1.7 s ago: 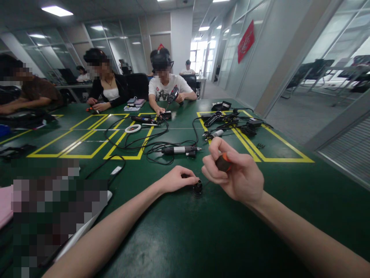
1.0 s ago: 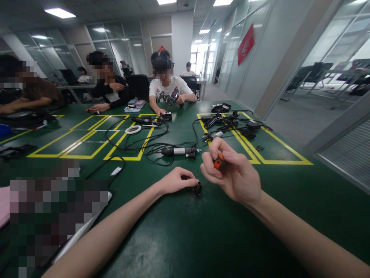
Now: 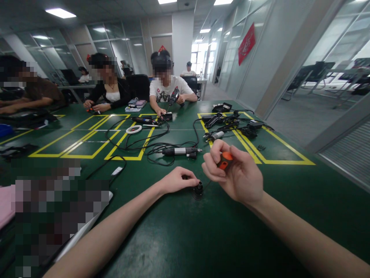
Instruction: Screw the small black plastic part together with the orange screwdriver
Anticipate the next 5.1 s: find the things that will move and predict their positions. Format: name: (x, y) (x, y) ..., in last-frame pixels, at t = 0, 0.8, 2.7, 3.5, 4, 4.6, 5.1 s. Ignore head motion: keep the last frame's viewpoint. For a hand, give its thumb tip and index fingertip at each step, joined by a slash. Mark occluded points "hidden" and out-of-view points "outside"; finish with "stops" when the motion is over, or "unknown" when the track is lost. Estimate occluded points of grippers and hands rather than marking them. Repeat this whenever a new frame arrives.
orange and black screwdriver: (223, 162) (218, 161) stops
right hand: (224, 144)/(222, 164) (221, 148)/(219, 164) (219, 145)/(212, 164) (219, 140)/(214, 173) (220, 142)/(213, 168) (220, 145)/(213, 161) (225, 142)/(211, 159)

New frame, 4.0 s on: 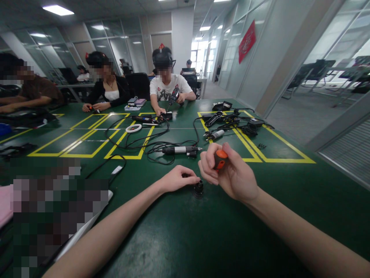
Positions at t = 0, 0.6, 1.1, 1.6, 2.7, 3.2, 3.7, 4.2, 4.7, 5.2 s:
orange and black screwdriver: (219, 161) (218, 161) (219, 161) (218, 159) (214, 165) (217, 166) (217, 173) (212, 167) (217, 172) (218, 172)
left hand: (201, 181)/(200, 185) (201, 181)/(200, 185) (200, 182)/(199, 185) (200, 182)/(200, 185) (201, 181)/(199, 187) (200, 183)/(197, 189) (199, 184)/(197, 190) (191, 187)/(198, 189) (191, 199)/(195, 192) (186, 207)/(191, 201)
right hand: (221, 141)/(214, 167) (221, 144)/(214, 159) (227, 140)/(212, 157) (223, 137)/(212, 165) (197, 171)/(203, 175) (202, 178)/(205, 176) (201, 182)/(206, 193) (205, 180)/(205, 184) (207, 181)/(206, 185) (204, 184)/(206, 188)

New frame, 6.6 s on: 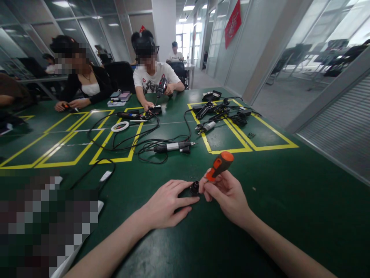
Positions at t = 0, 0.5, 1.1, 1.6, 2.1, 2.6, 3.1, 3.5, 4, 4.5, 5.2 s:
orange and black screwdriver: (217, 168) (216, 162) (211, 176) (206, 174) (210, 166) (221, 165) (209, 161) (218, 162) (216, 165) (217, 166) (213, 162)
right hand: (204, 181)/(204, 184) (206, 177)/(204, 176) (196, 186)/(201, 189) (195, 185)/(201, 187) (197, 182)/(201, 184) (202, 177)/(204, 179) (201, 180)/(197, 181) (205, 176)/(202, 179) (203, 179)/(200, 181) (203, 180)/(200, 182) (202, 178)/(202, 175)

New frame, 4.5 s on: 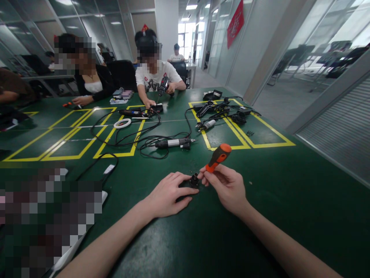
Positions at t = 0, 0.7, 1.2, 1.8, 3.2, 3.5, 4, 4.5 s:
orange and black screwdriver: (216, 160) (212, 157) (215, 162) (213, 162) (213, 162) (210, 166) (211, 162) (214, 158)
right hand: (202, 172)/(199, 175) (201, 171)/(202, 169) (200, 173)/(205, 179) (198, 174)/(206, 178) (200, 173)/(205, 179) (199, 178)/(201, 180) (200, 174)/(199, 176) (203, 171)/(199, 175)

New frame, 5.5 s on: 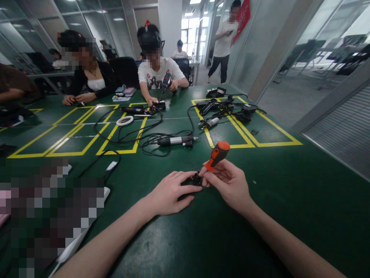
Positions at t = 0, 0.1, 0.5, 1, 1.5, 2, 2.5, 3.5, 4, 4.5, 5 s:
left hand: (191, 197)/(201, 191) (191, 197)/(201, 191) (192, 198)/(201, 191) (191, 197)/(201, 191) (191, 197)/(201, 191) (191, 199)/(201, 191) (191, 198)/(201, 191) (190, 195)/(194, 194) (190, 190)/(187, 194) (190, 189)/(191, 188) (190, 191)/(194, 188)
right hand: (201, 173)/(203, 169) (201, 173)/(204, 173) (205, 170)/(203, 168) (204, 171)/(202, 172) (204, 171)/(202, 167) (204, 171)/(202, 174) (205, 170)/(205, 181) (205, 170)/(203, 172) (201, 172)/(204, 183) (200, 175)/(201, 174) (203, 172)/(199, 178)

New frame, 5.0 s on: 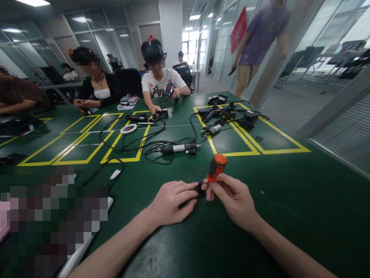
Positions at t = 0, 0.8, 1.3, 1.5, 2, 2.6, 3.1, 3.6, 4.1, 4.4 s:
orange and black screwdriver: (214, 170) (225, 167) (212, 167) (213, 174) (221, 164) (216, 174) (220, 169) (221, 165) (221, 166) (216, 168)
left hand: (195, 201)/(199, 198) (194, 200)/(199, 197) (194, 199)/(199, 196) (194, 199)/(199, 196) (193, 206)/(194, 197) (195, 202)/(201, 190) (194, 201)/(199, 190) stops
right hand: (208, 182)/(204, 188) (206, 179)/(208, 185) (208, 180)/(205, 181) (204, 187)/(206, 184) (211, 178)/(207, 181) (205, 185)/(207, 193) (211, 182)/(205, 186) (210, 177)/(206, 181) stops

